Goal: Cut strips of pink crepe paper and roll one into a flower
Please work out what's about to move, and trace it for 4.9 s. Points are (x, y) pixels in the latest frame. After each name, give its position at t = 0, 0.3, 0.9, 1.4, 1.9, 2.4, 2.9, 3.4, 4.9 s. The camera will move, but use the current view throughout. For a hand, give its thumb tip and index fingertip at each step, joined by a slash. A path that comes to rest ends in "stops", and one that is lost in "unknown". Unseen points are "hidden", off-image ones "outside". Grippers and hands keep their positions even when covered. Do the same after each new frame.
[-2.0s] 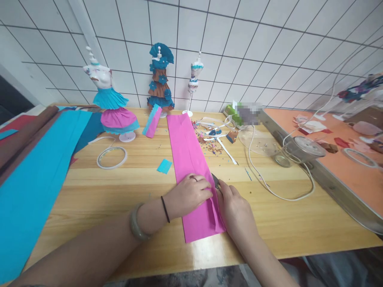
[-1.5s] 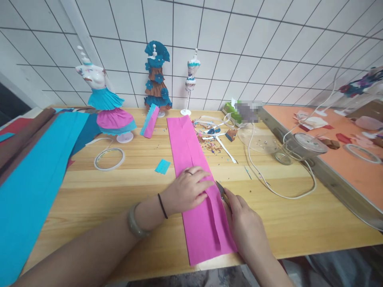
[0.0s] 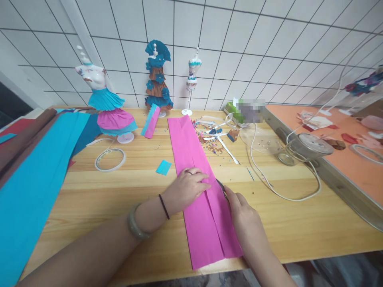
small dark scissors: (222, 188) (222, 187) (220, 184) (220, 183) (220, 182) (218, 178) (219, 179) (217, 175) (216, 171)
right hand: (237, 208)/(224, 188) (234, 204)/(224, 186) (230, 200)/(223, 185) (231, 199)/(223, 184) (228, 195)/(222, 181) (226, 191)/(221, 177) (228, 193)/(222, 179) (227, 190)/(220, 175) (222, 182)/(218, 171)

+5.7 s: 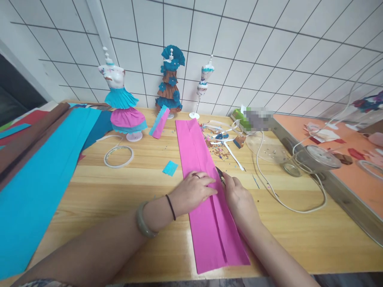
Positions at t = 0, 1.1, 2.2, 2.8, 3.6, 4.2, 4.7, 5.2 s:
long pink crepe paper sheet: (200, 171) (199, 171) (198, 171) (200, 172) (203, 183) (203, 183) (203, 184) (204, 187)
left hand: (212, 195)/(217, 194) (213, 194)/(218, 194) (213, 194)/(218, 194) (213, 194)/(214, 179) (216, 203)/(211, 174) (218, 203)/(212, 174) (218, 205)/(214, 175) (222, 211)/(215, 178)
right hand: (226, 185)/(223, 174) (221, 181)/(222, 172) stops

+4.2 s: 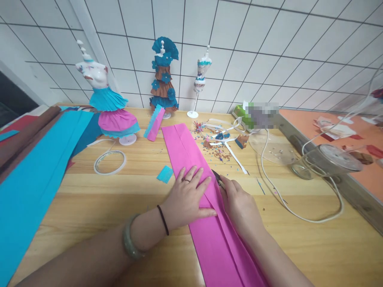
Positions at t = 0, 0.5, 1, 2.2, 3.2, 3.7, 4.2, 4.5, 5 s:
long pink crepe paper sheet: (202, 191) (202, 192) (202, 196) (206, 202) (207, 206) (209, 209) (210, 214) (211, 216) (212, 218)
left hand: (218, 214)/(212, 180) (218, 217)/(213, 181) (222, 224)/(215, 185) (225, 230)/(219, 187) (226, 235)/(222, 190) (229, 238)/(224, 188) (231, 243)/(226, 192) (232, 246)/(228, 195) unknown

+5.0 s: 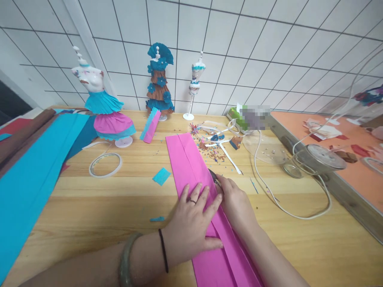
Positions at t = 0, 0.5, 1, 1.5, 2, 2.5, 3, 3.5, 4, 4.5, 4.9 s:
long pink crepe paper sheet: (207, 218) (207, 220) (208, 223) (209, 225) (210, 228) (212, 232) (213, 237) (213, 243) (213, 250) (213, 250) (214, 256)

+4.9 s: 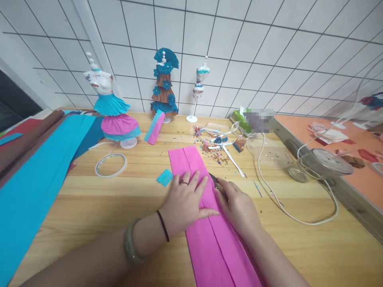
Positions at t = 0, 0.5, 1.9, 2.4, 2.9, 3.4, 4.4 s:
small dark scissors: (215, 181) (216, 181) (217, 181) (217, 181) (216, 180) (216, 180) (212, 173)
left hand: (220, 215)/(208, 179) (218, 206)/(210, 177) (220, 201)/(207, 170) (219, 200)/(209, 176) (220, 201)/(206, 170) (219, 203)/(206, 173) (218, 205)/(206, 176)

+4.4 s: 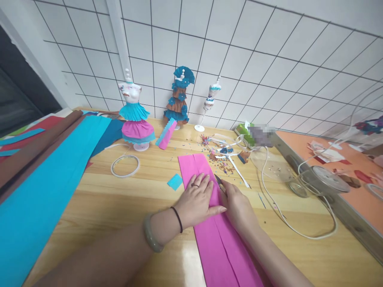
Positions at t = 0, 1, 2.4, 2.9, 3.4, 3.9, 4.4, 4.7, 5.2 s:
small dark scissors: (219, 181) (219, 181) (217, 178) (216, 178) (215, 177) (214, 176) stops
right hand: (222, 190)/(220, 181) (221, 187)/(219, 180) (218, 184)/(217, 178) (217, 183)/(217, 178) (217, 182)/(216, 178) (216, 181)/(216, 177) (217, 181)/(216, 176) stops

